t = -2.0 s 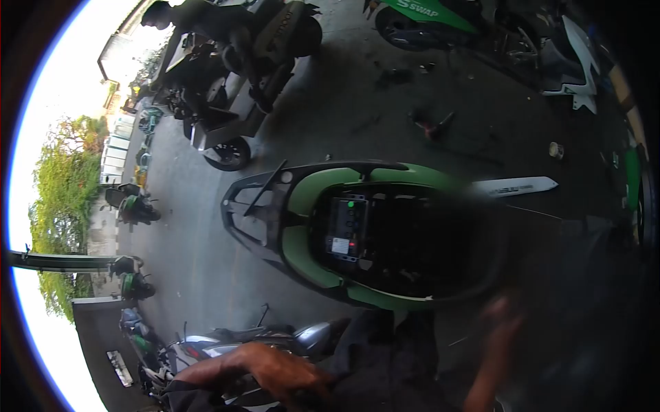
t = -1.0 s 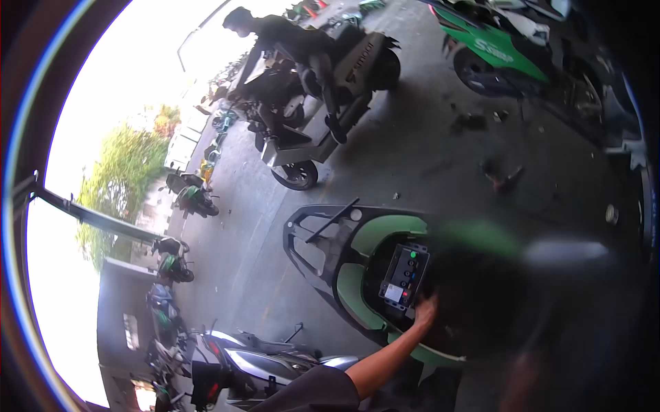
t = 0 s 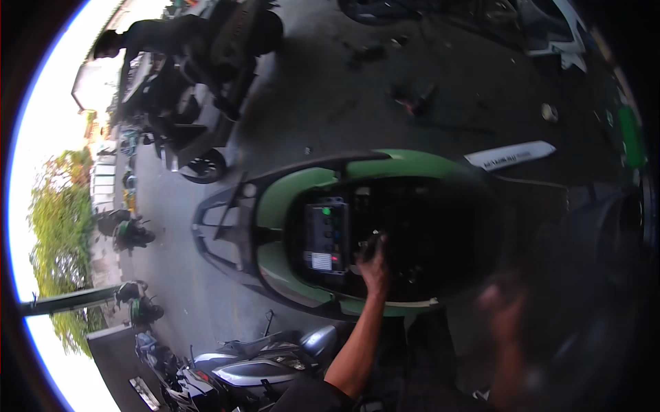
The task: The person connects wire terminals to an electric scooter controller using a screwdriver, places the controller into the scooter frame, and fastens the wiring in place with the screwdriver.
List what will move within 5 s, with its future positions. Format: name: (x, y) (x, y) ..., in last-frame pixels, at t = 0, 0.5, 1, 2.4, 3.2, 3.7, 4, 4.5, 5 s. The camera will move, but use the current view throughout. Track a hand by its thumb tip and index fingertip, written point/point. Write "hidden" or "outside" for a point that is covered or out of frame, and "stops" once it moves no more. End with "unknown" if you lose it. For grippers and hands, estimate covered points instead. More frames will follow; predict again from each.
grey-handled screwdriver: hidden hidden hidden hidden (350, 219) (338, 222) (341, 219) (344, 223) (334, 215)
green, blue and yellow wires with terminals: hidden (387, 230) (377, 236) (353, 234) (351, 230) (343, 226) (346, 229) (352, 234) (338, 228)
left hand: (383, 238)/(380, 233) (381, 228)/(386, 233) (368, 235)/(375, 226) (354, 226)/(362, 216) (367, 229)/(375, 220) (368, 227)/(374, 224) (369, 230)/(379, 229) (377, 231)/(376, 228) (362, 217)/(364, 217)
right hand: (491, 288)/(491, 284) (403, 240)/(407, 236) (406, 223)/(402, 219) (342, 223)/(339, 215) (342, 225)/(336, 219) (329, 226)/(325, 217) (332, 222)/(331, 214) (335, 228)/(335, 220) (327, 218)/(321, 212)

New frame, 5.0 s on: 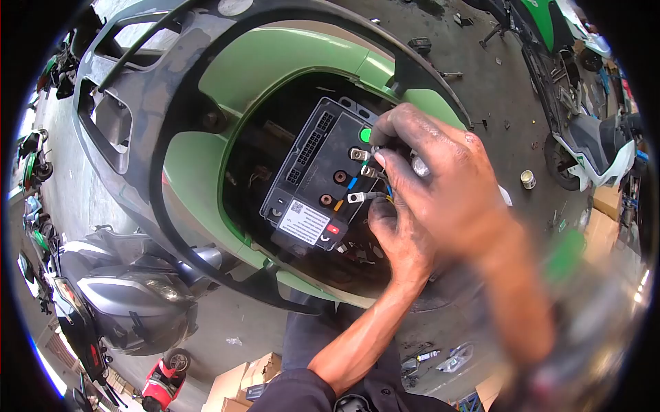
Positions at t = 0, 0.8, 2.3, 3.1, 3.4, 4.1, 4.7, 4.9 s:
grey-handled screwdriver: (419, 165) hidden (419, 177) (375, 168) (438, 144) (440, 178) (442, 202) (322, 296)
left hand: (426, 187)/(407, 178) (397, 190)/(408, 193) (392, 178)/(411, 184) (391, 178)/(408, 180) (390, 181)/(395, 174) (391, 183)/(393, 174) (389, 183)/(394, 177) (385, 181)/(393, 178)
right hand: (394, 157)/(389, 137) (368, 164)/(358, 140) (617, 284)/(601, 211) (412, 225)/(504, 109) (536, 196)/(545, 72) (560, 229)/(573, 101) (554, 225)/(546, 72) outside/(534, 258)

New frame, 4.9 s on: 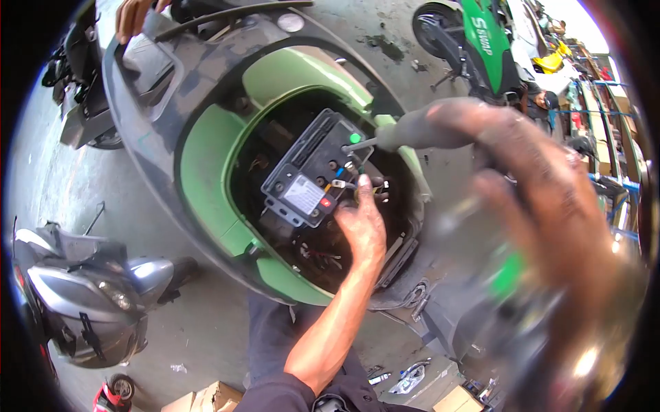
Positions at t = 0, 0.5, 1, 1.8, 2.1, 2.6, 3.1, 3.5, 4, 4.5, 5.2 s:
grey scooter controller box: (316, 168) (316, 168) (316, 168) (316, 168) (316, 168) (316, 168) (316, 168) (316, 168) (316, 168) (340, 146) (309, 157)
grey-handled screwdriver: (412, 130) (464, 119) (460, 140) (442, 143) (440, 145) (429, 143) (434, 144) (437, 141) (445, 139) (466, 153) (464, 124)
green, blue and yellow wires with terminals: (356, 179) (351, 187) (350, 187) (358, 180) (359, 179) (357, 181) (356, 182) (361, 184) (366, 189) (379, 190) (379, 190)
left hand: (359, 178)/(362, 178) (364, 179)/(369, 178) (366, 180)/(366, 181) (365, 178)/(366, 175) (368, 175)/(366, 171) (367, 180)/(365, 175) (367, 180)/(375, 184) (369, 182)/(378, 184) (370, 192)/(362, 186) (356, 166)/(342, 114) (359, 177)/(335, 121)
right hand: (468, 180)/(456, 104) (466, 179)/(487, 136) (461, 166)/(475, 104) (478, 177)/(484, 128) (476, 172)/(470, 98) (469, 187)/(472, 133) (475, 170)/(463, 124) (473, 172)/(467, 122) (459, 162)/(466, 108) (469, 178)/(477, 121) (475, 87)/(460, 73)

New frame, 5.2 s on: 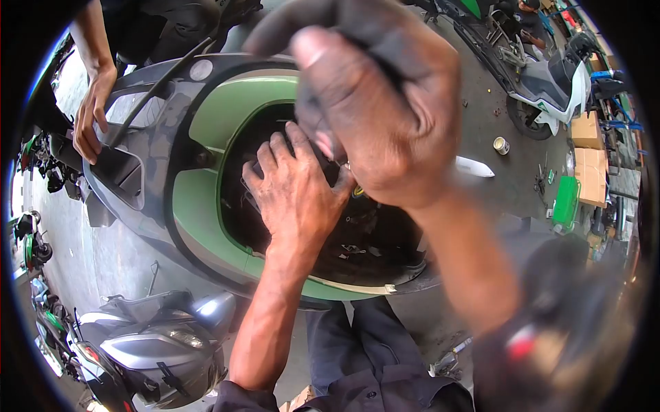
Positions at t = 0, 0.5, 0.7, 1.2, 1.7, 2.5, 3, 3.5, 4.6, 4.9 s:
grey scooter controller box: (294, 170) hidden hidden hidden hidden (297, 157) (307, 159) (307, 160) (315, 150) (309, 164)
grey-handled screwdriver: (315, 113) hidden hidden hidden (286, 115) (325, 91) (341, 145) (342, 109) (524, 288) (530, 299)
left hand: (340, 174)/(291, 132) (345, 173)/(307, 139) (333, 164)/(308, 135) (335, 184)/(296, 148) (325, 189)/(299, 151) (342, 175)/(291, 127) (340, 173)/(286, 125) (341, 172)/(291, 127) (339, 170)/(309, 116) (355, 205)/(338, 148)
right hand: (288, 61)/(273, 55) (261, 132)/(203, 134) (279, 27)/(274, 48) (246, 112)/(224, 125) (253, 141)/(220, 148) (303, 136)/(268, 79) (392, 172)/(371, 112) (319, 166)/(306, 110) (491, 223)/(526, 160) (535, 286)/(533, 284)

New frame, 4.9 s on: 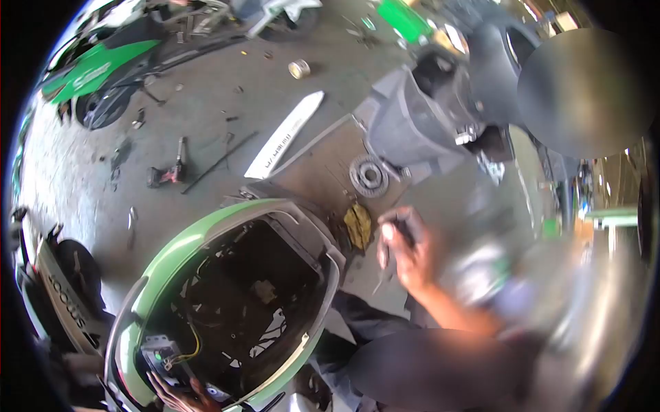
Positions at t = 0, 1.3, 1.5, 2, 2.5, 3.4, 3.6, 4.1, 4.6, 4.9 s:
grey scooter controller box: (170, 369) (173, 372) (173, 372) (173, 372) (173, 372) (173, 372) (173, 372) (173, 372) (199, 349) (205, 332)
grey-handled screwdriver: (397, 245) hidden hidden hidden hidden hidden hidden (204, 359) hidden hidden
green, blue and yellow wires with terminals: (188, 353) (188, 353) (188, 353) (188, 353) (189, 351) (193, 353) (190, 351) (184, 348) (214, 319) (226, 328)
left hand: (192, 375)/(155, 375) (263, 407)/(244, 400) (245, 398)/(234, 389) (188, 377)/(168, 368) (184, 361)/(172, 352) (194, 374)/(198, 361) (194, 375)/(193, 359) (198, 388)/(150, 386) (231, 363)/(179, 370) (228, 339)/(194, 355)
right hand: (385, 227)/(384, 224) (338, 284)/(338, 279) (342, 283)/(342, 278) (361, 283)/(361, 278) (383, 286)/(383, 282) (331, 242)/(325, 241) (207, 333)/(209, 330) (195, 363)/(191, 355) (215, 328)/(218, 325) (231, 335)/(237, 327)

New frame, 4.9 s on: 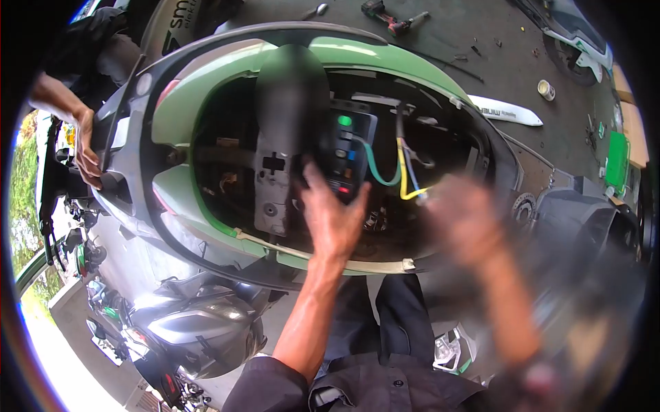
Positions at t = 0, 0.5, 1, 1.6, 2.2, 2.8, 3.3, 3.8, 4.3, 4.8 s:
grey scooter controller box: (343, 152) (327, 166) stops
grey-handled screwdriver: hidden hidden (398, 200) (383, 206) hidden hidden (322, 152) (320, 149) (224, 195) (243, 178)
green, blue and yellow wires with terminals: (404, 182) (372, 181) (366, 177) (366, 176) (382, 161) (374, 164) (360, 165) (353, 165) (371, 160) (373, 162)
left hand: (364, 187)/(303, 156) (357, 202)/(313, 174) (344, 177)/(340, 184) (349, 194)/(347, 185) (326, 176)/(344, 173) (317, 171)/(336, 169) (321, 168)/(336, 148) (322, 167)/(335, 151) (322, 167)/(337, 160) (322, 169)/(338, 163)
right hand: (427, 201)/(430, 199) (370, 186)/(385, 190) (386, 203)/(391, 200) (357, 197)/(363, 193) (415, 113)/(414, 136) (425, 208)/(405, 195) (305, 159)/(310, 147) (303, 161)/(314, 148) (110, 126)/(158, 135) (163, 115)/(201, 116)

